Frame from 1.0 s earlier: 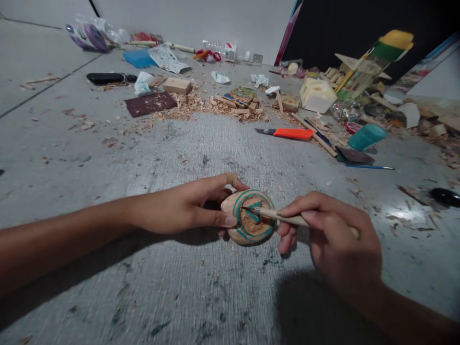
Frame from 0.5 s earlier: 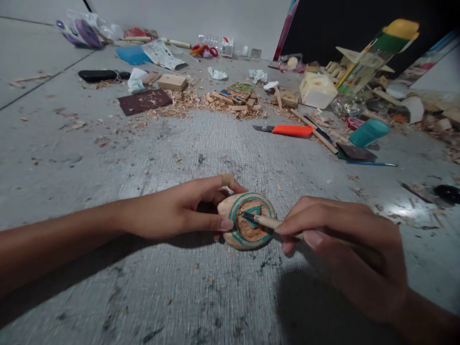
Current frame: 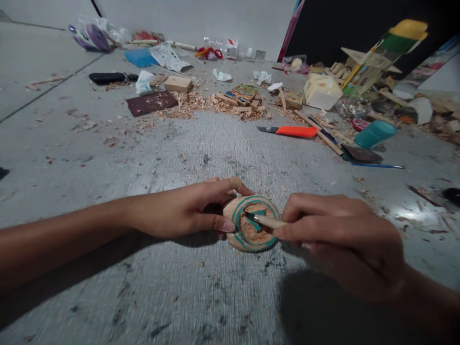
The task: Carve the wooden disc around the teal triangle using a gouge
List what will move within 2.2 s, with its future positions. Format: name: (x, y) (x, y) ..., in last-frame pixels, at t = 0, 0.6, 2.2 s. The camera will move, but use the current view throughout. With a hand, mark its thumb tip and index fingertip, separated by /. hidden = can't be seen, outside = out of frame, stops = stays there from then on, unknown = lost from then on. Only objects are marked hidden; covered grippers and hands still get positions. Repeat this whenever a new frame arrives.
wooden-handled carving gouge: (295, 230) (304, 210) (310, 223)
right hand: (301, 239)/(279, 258) (307, 201)/(295, 208) (317, 219)/(296, 226)

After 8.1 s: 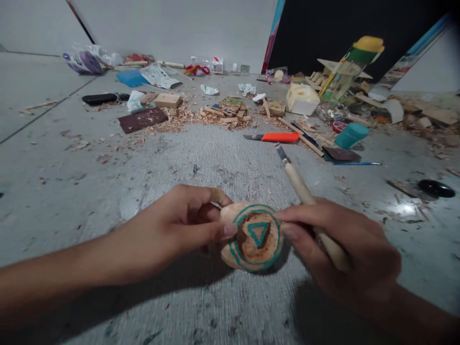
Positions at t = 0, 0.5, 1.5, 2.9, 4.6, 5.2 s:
wooden disc with teal triangle: (254, 237) (250, 233) (257, 237) (246, 233) (229, 249) (225, 255)
wooden-handled carving gouge: (309, 201) (289, 224) (296, 218) (288, 236) (290, 238) (285, 232)
left hand: (247, 230)/(238, 231) (264, 262)/(242, 253) (258, 252)/(241, 235) (253, 269)/(243, 260) (230, 210)/(242, 215) (230, 214)/(243, 222)
right hand: (283, 224)/(275, 225) (263, 234)/(262, 239) (268, 225)/(267, 228) (266, 236)/(260, 242) (301, 238)/(281, 241) (284, 224)/(264, 240)

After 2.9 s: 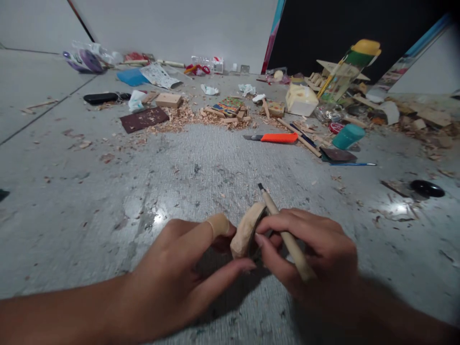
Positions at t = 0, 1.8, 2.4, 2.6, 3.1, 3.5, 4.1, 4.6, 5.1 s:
wooden disc with teal triangle: (247, 231) (230, 246) (226, 251) (226, 255) (227, 254) (225, 261) (228, 260) (237, 195) (239, 223)
wooden-handled carving gouge: (285, 233) (288, 235) (283, 229) (284, 227) (285, 239) (282, 235) (294, 221) (319, 208) (329, 204)
left hand: (253, 264)/(244, 256) (231, 209)/(243, 214) (231, 213)/(244, 220) (232, 216)/(247, 224) (233, 215)/(245, 223) (235, 224)/(245, 236) (235, 224)/(248, 233) (226, 210)/(233, 195) unknown
right hand: (265, 234)/(259, 239) (297, 235)/(279, 238) (282, 222)/(264, 236) (282, 220)/(266, 236) (282, 239)/(264, 242) (273, 225)/(263, 247) (295, 196)/(285, 225) (326, 184)/(308, 201) (332, 183)/(309, 197)

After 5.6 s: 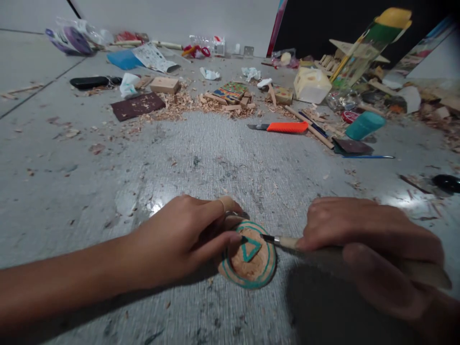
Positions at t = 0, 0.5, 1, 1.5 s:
wooden-handled carving gouge: (338, 255) (315, 242) (311, 243) (313, 220)
left hand: (243, 240)/(244, 226) (238, 294)/(247, 227) (244, 294)/(243, 228) (240, 286)/(243, 223)
right hand: (333, 251)/(298, 261) (298, 240)/(282, 253) (290, 247)/(279, 256) (313, 200)/(291, 221)

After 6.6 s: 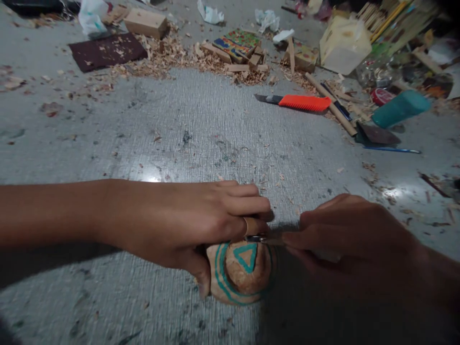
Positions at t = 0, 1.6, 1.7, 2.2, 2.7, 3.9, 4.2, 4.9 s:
wooden disc with teal triangle: (241, 267) (240, 254) (241, 255) (243, 255) (238, 252) stops
wooden-handled carving gouge: (316, 249) hidden (288, 244) (289, 246) (293, 243) (293, 243) (292, 243) (288, 247)
left hand: (251, 296)/(269, 244) (225, 275)/(247, 230) (222, 276)/(247, 232) (245, 300)/(252, 234) (240, 300)/(249, 224) (244, 318)/(248, 225) (244, 320)/(249, 225) (248, 302)/(254, 229)

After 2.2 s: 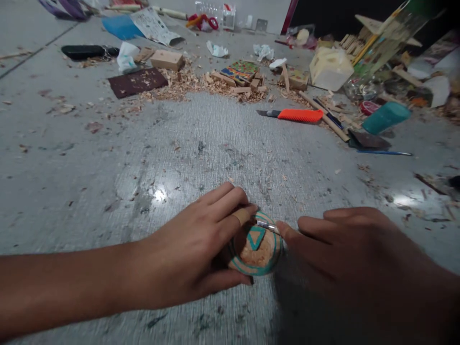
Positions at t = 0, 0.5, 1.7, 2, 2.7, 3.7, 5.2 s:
left hand: (259, 283)/(261, 225) (254, 286)/(258, 217) (259, 300)/(258, 218) (259, 301)/(258, 218) (262, 284)/(263, 221) (256, 289)/(259, 218) (257, 290)/(258, 221)
right hand: (300, 245)/(286, 249) (295, 234)/(293, 241) (293, 237)/(282, 234) (287, 235)/(295, 243) (289, 240)/(281, 245) (288, 233)/(281, 239) (282, 232)/(271, 235)

